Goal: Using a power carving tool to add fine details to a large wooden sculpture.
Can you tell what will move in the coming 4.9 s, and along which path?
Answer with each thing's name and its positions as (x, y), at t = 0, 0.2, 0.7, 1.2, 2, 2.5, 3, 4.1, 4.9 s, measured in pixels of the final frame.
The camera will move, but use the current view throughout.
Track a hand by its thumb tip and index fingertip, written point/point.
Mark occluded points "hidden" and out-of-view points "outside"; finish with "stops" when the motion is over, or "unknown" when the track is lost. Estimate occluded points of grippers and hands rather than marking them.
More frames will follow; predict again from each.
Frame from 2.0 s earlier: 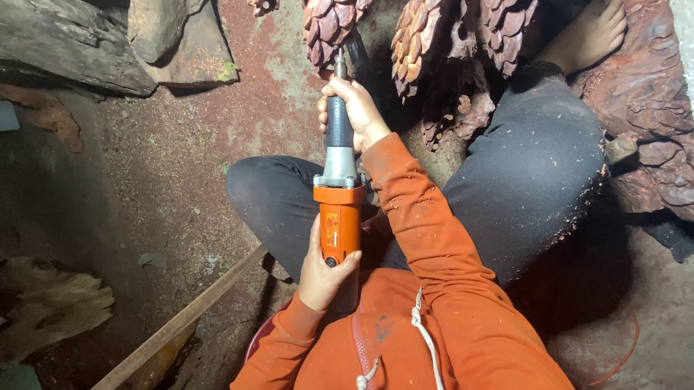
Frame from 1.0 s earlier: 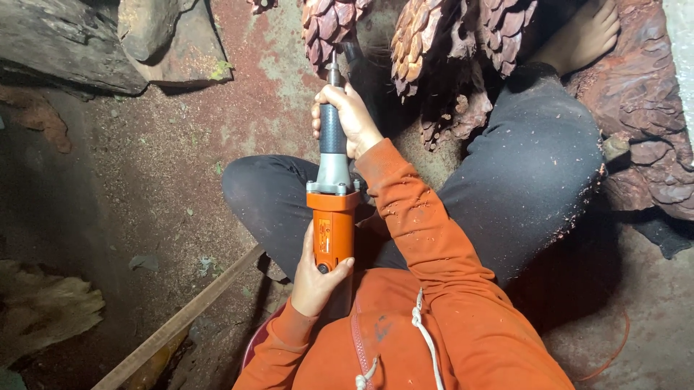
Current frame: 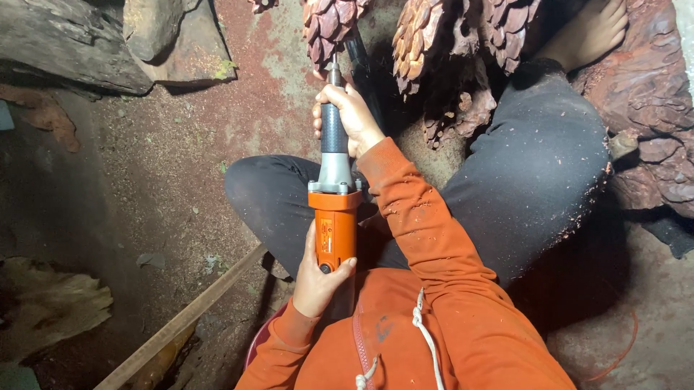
orange die grinder: (335, 199) (333, 198) (328, 198) (320, 199) (321, 199) (323, 199) (327, 199) (341, 190) (355, 177)
left hand: (360, 257)/(320, 213) (354, 256)/(317, 212) (343, 259)/(309, 213) (332, 259)/(303, 211) (335, 257)/(304, 211) (334, 259)/(305, 214) (341, 258)/(309, 212) (359, 255)/(323, 213) (396, 254)/(357, 203)
right hand: (321, 102)/(327, 90) (322, 104)/(327, 91) (320, 103)/(323, 90) (318, 99)/(328, 90) (321, 99)/(329, 95) (314, 100)/(323, 91) (322, 96)/(328, 94) (332, 79)/(328, 86) (324, 72)/(325, 77)

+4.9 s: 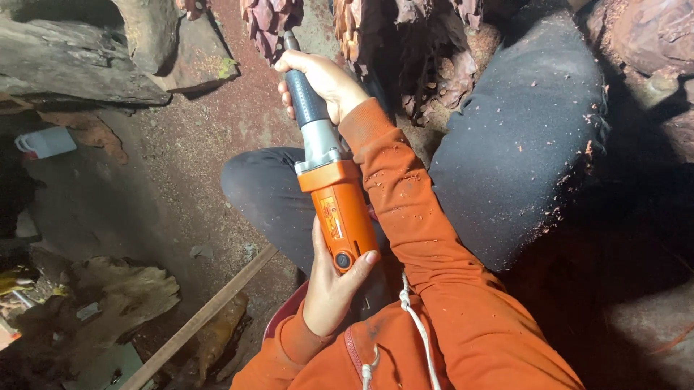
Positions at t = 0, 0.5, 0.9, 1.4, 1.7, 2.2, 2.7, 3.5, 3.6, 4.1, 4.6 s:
orange die grinder: (329, 177) (316, 193) (317, 196) (316, 195) (313, 197) (316, 198) (315, 200) (319, 199) (320, 197) (321, 197) (320, 189)
left hand: (373, 257)/(333, 204) (349, 272)/(312, 221) (356, 273)/(308, 217) (350, 272)/(309, 217) (342, 272)/(302, 215) (350, 265)/(300, 212) (351, 265)/(302, 213) (355, 263)/(303, 211) (352, 262)/(304, 211) (353, 261)/(303, 208) (346, 260)/(306, 205)
right hand: (282, 64)/(286, 69) (276, 82)/(282, 83) (280, 88)/(278, 80) (281, 87)/(284, 86) (285, 87)/(287, 86) (291, 91)/(289, 78) (285, 97)/(290, 91) (292, 96)/(290, 79) (294, 92)/(293, 74) (297, 91)/(296, 74) (299, 75)/(297, 65)

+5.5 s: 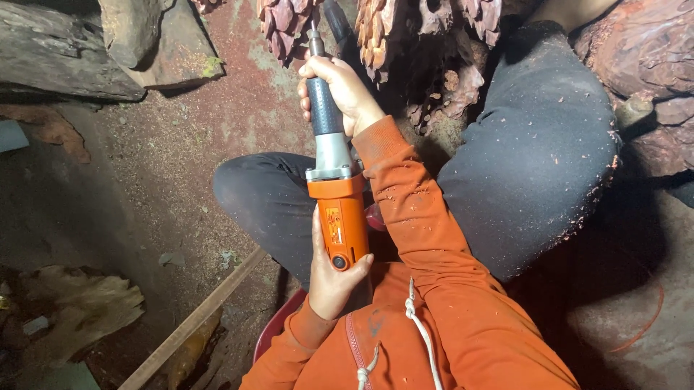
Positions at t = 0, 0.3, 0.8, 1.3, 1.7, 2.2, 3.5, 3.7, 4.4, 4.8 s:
left hand: (368, 260)/(320, 208) (364, 259)/(317, 207) (358, 259)/(316, 205) (355, 258)/(315, 206) (352, 257)/(314, 205) stops
right hand: (305, 69)/(309, 69) (303, 70)/(307, 68) (303, 71)/(308, 68) (303, 75)/(310, 71) (304, 75)/(310, 70) (312, 77)/(308, 52) (308, 86)/(301, 57) (309, 87)/(302, 59) (306, 66)/(309, 69) (313, 64)/(310, 66)

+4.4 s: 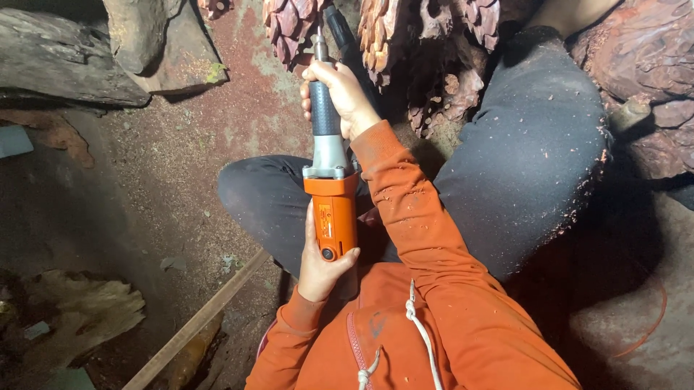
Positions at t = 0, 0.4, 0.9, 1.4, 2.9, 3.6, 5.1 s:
left hand: (354, 254)/(316, 203) (350, 255)/(312, 200) (360, 248)/(320, 195) (353, 254)/(315, 201) (354, 251)/(314, 201) (354, 253)/(314, 201) (369, 248)/(323, 195)
right hand: (307, 71)/(309, 74) (313, 69)/(311, 71) (316, 60)/(316, 63) (311, 69)/(313, 74) (309, 69)/(309, 69) (313, 71)/(313, 68) (319, 59)/(318, 60)

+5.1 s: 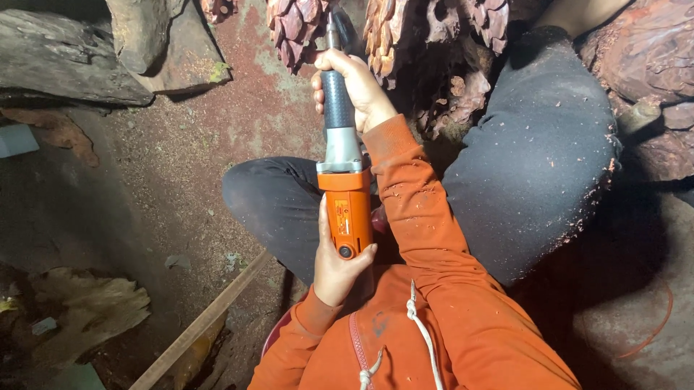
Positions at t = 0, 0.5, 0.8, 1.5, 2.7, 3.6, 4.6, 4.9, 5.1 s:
orange die grinder: (344, 180) (343, 180) (340, 185) (337, 184) (335, 188) (335, 182) (331, 182) (331, 184) (329, 192)
left hand: (372, 251)/(326, 198) (371, 251)/(327, 198) (368, 254)/(325, 203) (359, 253)/(320, 199) (357, 255)/(320, 203) (367, 261)/(319, 202) (361, 265)/(317, 204) (357, 266)/(317, 205) (356, 269)/(316, 210)
right hand: (322, 62)/(322, 63) (323, 62)/(321, 62) (317, 67)/(317, 68) (324, 66)/(321, 66) (314, 76)/(314, 69) (311, 65)/(310, 68) (311, 63)/(308, 70) (310, 67)/(309, 71) (315, 78)/(306, 64)

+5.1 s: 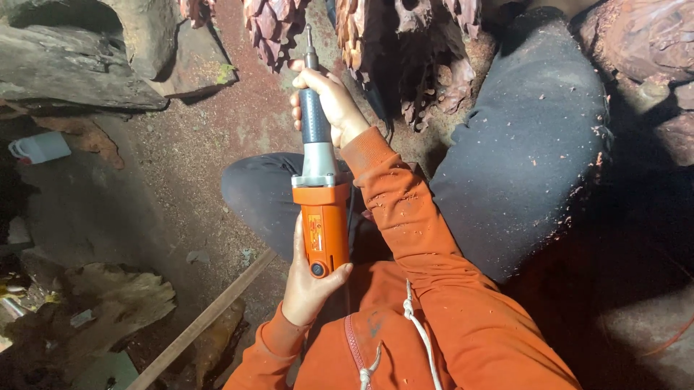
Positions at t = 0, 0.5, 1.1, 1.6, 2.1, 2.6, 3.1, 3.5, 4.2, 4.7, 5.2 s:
orange die grinder: (320, 194) (330, 186) (322, 177) (318, 183) (321, 195) (333, 188) stops
left hand: (348, 270)/(308, 212) (367, 262)/(320, 207) (362, 271)/(307, 206) (362, 281)/(301, 213) (353, 278)/(304, 220) (369, 266)/(320, 212) (363, 267)/(320, 212) (363, 264)/(320, 213) (354, 260)/(319, 208) stops
right hand: (300, 80)/(292, 65) (293, 71)/(295, 71) (294, 56)/(289, 65) (295, 63)/(288, 72) (298, 77)/(295, 78) (299, 71)/(299, 75) (297, 77)/(300, 73) (297, 77)/(299, 72) (299, 77)/(303, 74) (298, 85)/(300, 70) (302, 78)/(307, 78)

